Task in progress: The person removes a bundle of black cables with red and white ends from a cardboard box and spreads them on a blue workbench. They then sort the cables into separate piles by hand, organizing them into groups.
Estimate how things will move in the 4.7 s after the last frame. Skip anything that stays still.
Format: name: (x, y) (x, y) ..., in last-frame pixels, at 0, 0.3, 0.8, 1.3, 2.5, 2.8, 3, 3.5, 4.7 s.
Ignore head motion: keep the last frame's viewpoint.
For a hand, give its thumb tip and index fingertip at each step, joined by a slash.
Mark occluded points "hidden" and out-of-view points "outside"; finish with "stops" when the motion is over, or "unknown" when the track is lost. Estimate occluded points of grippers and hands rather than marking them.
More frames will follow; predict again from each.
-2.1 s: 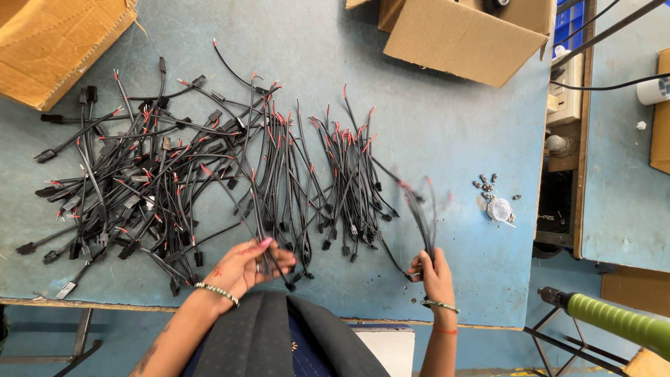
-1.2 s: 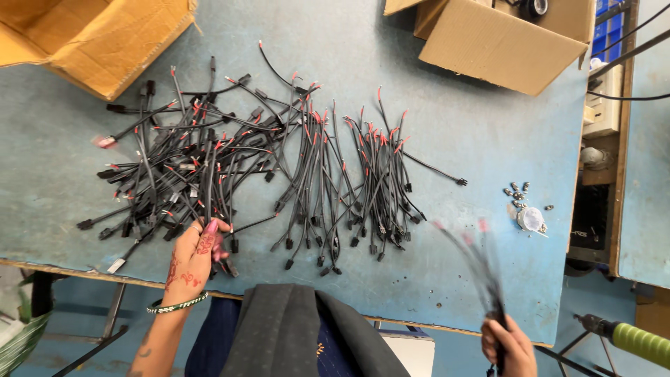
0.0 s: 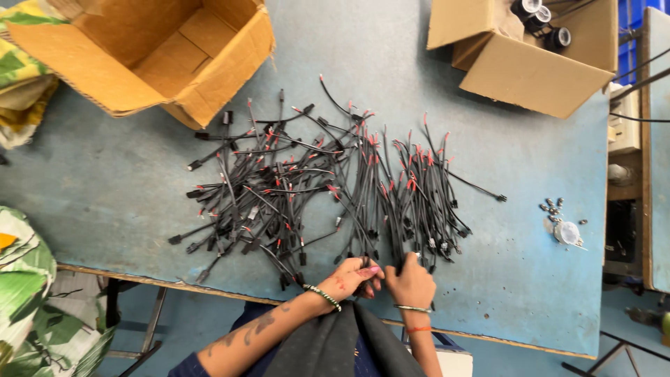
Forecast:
large bundle of black cables with red tips: (358, 232) (356, 234) (372, 247) (409, 281) (288, 185) (300, 193) (312, 198) (323, 199) (381, 236)
small bunch of black cables: (398, 236) (400, 250) hidden hidden hidden hidden hidden hidden hidden
thick bunch of aligned black cables: (431, 207) (431, 207) (431, 207) (431, 207) (438, 216) (432, 219) (428, 215) (449, 220) (442, 245)
left hand: (375, 267)/(378, 277) (384, 266)/(376, 273) (385, 265)/(376, 269) (398, 317)/(384, 318) (299, 201)/(296, 222) (311, 206)/(307, 228) (324, 210)/(319, 231) (334, 214)/(330, 233) (384, 258)/(377, 258)
right hand: (393, 266)/(408, 262) (392, 274)/(389, 276) (395, 290)/(394, 286) (415, 267)/(398, 259) (455, 236)/(449, 235) (444, 232)/(446, 236) (412, 217)/(442, 221) (444, 219)/(444, 216) (461, 229)/(445, 228)

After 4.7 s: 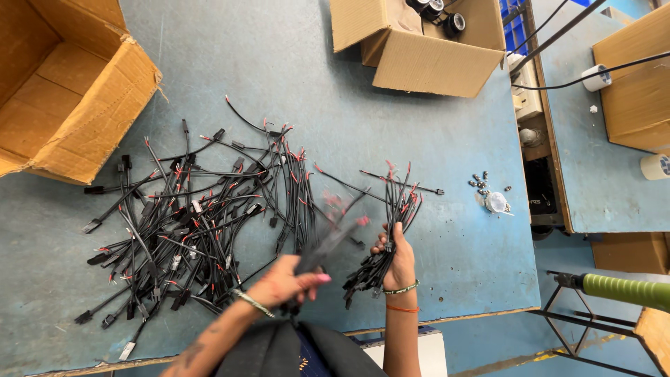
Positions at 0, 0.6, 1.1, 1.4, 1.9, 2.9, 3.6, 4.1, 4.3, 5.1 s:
large bundle of black cables with red tips: (319, 253) (284, 251) (299, 257) (274, 259) (262, 252) (158, 271) (174, 274) (195, 272) (199, 272) (209, 273)
thick bunch of aligned black cables: (387, 243) (342, 293) (313, 257) hidden hidden hidden hidden hidden hidden hidden
thin bunch of aligned black cables: (298, 207) (298, 207) (298, 207) (298, 207) (298, 207) (298, 207) (301, 223) (353, 235) (335, 273) (348, 237)
left hand: (325, 277)/(320, 277) (297, 271)/(295, 280) (320, 279)/(317, 273) (291, 274)/(283, 280) (255, 271)/(251, 273) (171, 282)/(193, 273) (190, 280)/(204, 279) (212, 281)/(221, 279) (214, 280)/(223, 279) (221, 281)/(236, 279)
right hand: (399, 227)/(385, 227) (334, 313)/(331, 305) (304, 283)/(319, 262) (315, 279)/(309, 269) unknown

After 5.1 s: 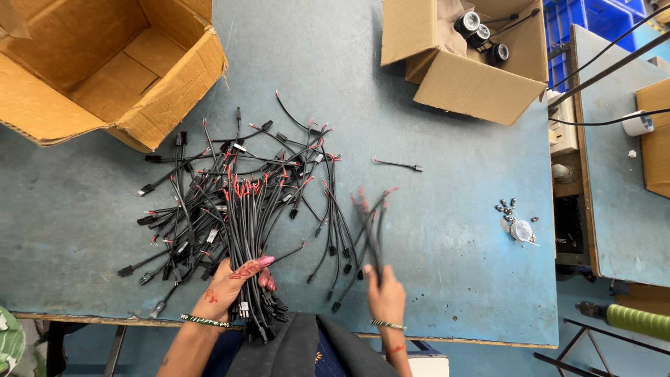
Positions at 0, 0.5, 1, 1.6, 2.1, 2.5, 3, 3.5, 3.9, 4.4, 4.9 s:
large bundle of black cables with red tips: (249, 253) (247, 254) (248, 252) (251, 251) (252, 249) (270, 247) (290, 246) (226, 255) (89, 290) (116, 272) (131, 265)
thin bunch of aligned black cables: (374, 241) (385, 249) (344, 217) (368, 226) (350, 275) (388, 262) hidden hidden hidden hidden hidden
tangled pile of black cables: (209, 204) (209, 204) (209, 204) (209, 204) (209, 204) (209, 204) (209, 204) (209, 204) (208, 205) (293, 206) (303, 202)
left hand: (260, 261)/(272, 263) (260, 262)/(270, 264) (260, 260)/(273, 261) (262, 258)/(275, 260) (266, 262)/(277, 262) (286, 262)/(292, 263) (312, 261)/(310, 256) (247, 276)/(250, 261) (110, 299)/(127, 285) (143, 285)/(155, 275) (166, 275)/(169, 270)
right hand: (367, 266)/(380, 279) (383, 277)/(384, 283) (325, 242)/(355, 241) (367, 246)/(363, 246) (334, 296)/(334, 285) (366, 272)/(366, 260) (308, 283)/(311, 250) (308, 274)/(303, 262) (179, 277)/(158, 246) (339, 188)/(338, 189) (373, 175)/(378, 175)

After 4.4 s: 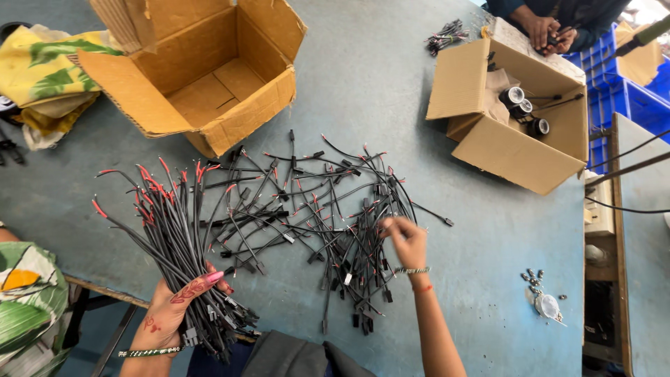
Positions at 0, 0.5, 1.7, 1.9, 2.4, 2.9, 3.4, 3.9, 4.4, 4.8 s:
large bundle of black cables with red tips: (184, 262) (197, 258) (223, 257) (227, 257) (217, 266) (207, 265) (206, 265) (219, 264) (229, 278) (202, 286)
left hand: (204, 278)/(213, 272) (224, 274)/(225, 270) (248, 271)/(247, 268) (249, 272)/(250, 269) (234, 278)/(240, 274) (235, 275)/(233, 271) (231, 278)/(231, 276) (240, 281)/(239, 276) (245, 302)/(248, 299) (217, 313)/(223, 308)
right hand: (384, 223)/(381, 224) (412, 217)/(416, 218) (429, 215)/(429, 214) (362, 197)/(366, 202) (390, 199)/(388, 206) (441, 244)/(434, 250) (419, 262)/(412, 260) (424, 246)/(415, 247) (395, 272)/(393, 266) (430, 282)/(416, 288)

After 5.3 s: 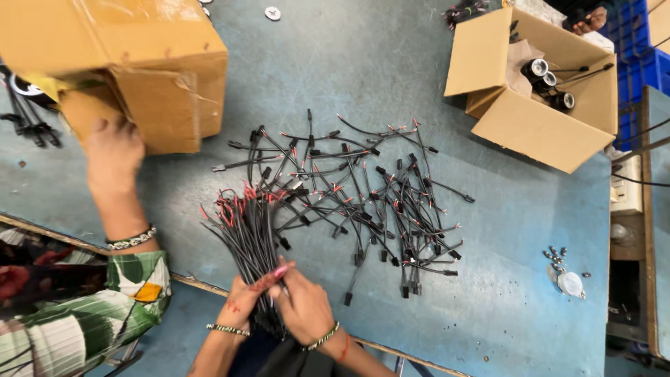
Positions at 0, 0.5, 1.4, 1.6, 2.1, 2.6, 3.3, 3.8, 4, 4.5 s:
large bundle of black cables with red tips: (255, 262) (214, 284) (192, 280) (196, 278) (213, 263) (220, 258) (230, 248) (264, 240) (268, 242) (267, 252)
left hand: (275, 277)/(280, 268) (223, 303)/(240, 307) (203, 296)/(215, 300) (205, 294)/(226, 306) (235, 290)/(237, 286) (239, 282)/(239, 277) (247, 267)/(248, 260) (279, 257)/(282, 249) (285, 254)/(289, 249) (274, 264)/(281, 254)
right hand: (277, 287)/(287, 259) (277, 299)/(269, 279) (379, 216)/(378, 206) (405, 225)/(406, 205) (423, 237)/(437, 223) (405, 246)/(392, 233) (436, 201)/(438, 201) (431, 207)/(429, 209) (393, 235)/(388, 235) (324, 288)/(323, 284)

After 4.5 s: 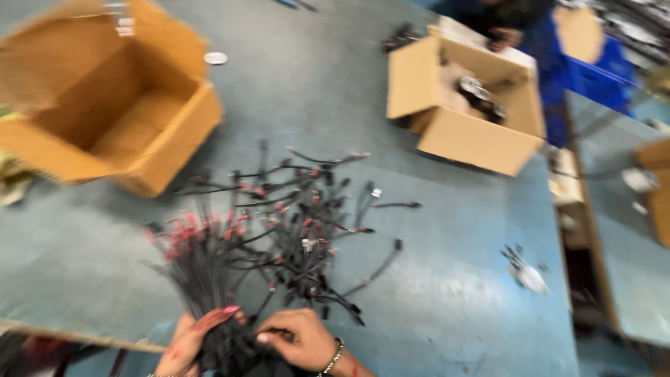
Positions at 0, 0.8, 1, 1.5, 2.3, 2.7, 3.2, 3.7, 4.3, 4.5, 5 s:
large bundle of black cables with red tips: (213, 304) (339, 284) (348, 289) (490, 293) (491, 303) (487, 290) (485, 290) (476, 270) (444, 261) (408, 269) (397, 270)
left hand: (221, 315)/(229, 302) (336, 329)/(337, 316) (349, 331)/(347, 314) (364, 305)/(356, 269) (286, 278)/(284, 262) (332, 302)/(328, 281) (380, 317)/(383, 281) (412, 304)/(412, 262) (348, 312)/(341, 261) (403, 324)/(389, 261) (370, 326)/(366, 297)
right hand: (264, 335)/(263, 331) (332, 276)/(326, 255) (343, 273)/(343, 260) (463, 271)/(476, 271) (468, 282)/(480, 281) (476, 273)/(482, 273) (477, 275)/(477, 272) (463, 268)/(468, 268) (431, 257)/(433, 247) (392, 267)/(394, 254) (390, 265)/(392, 260)

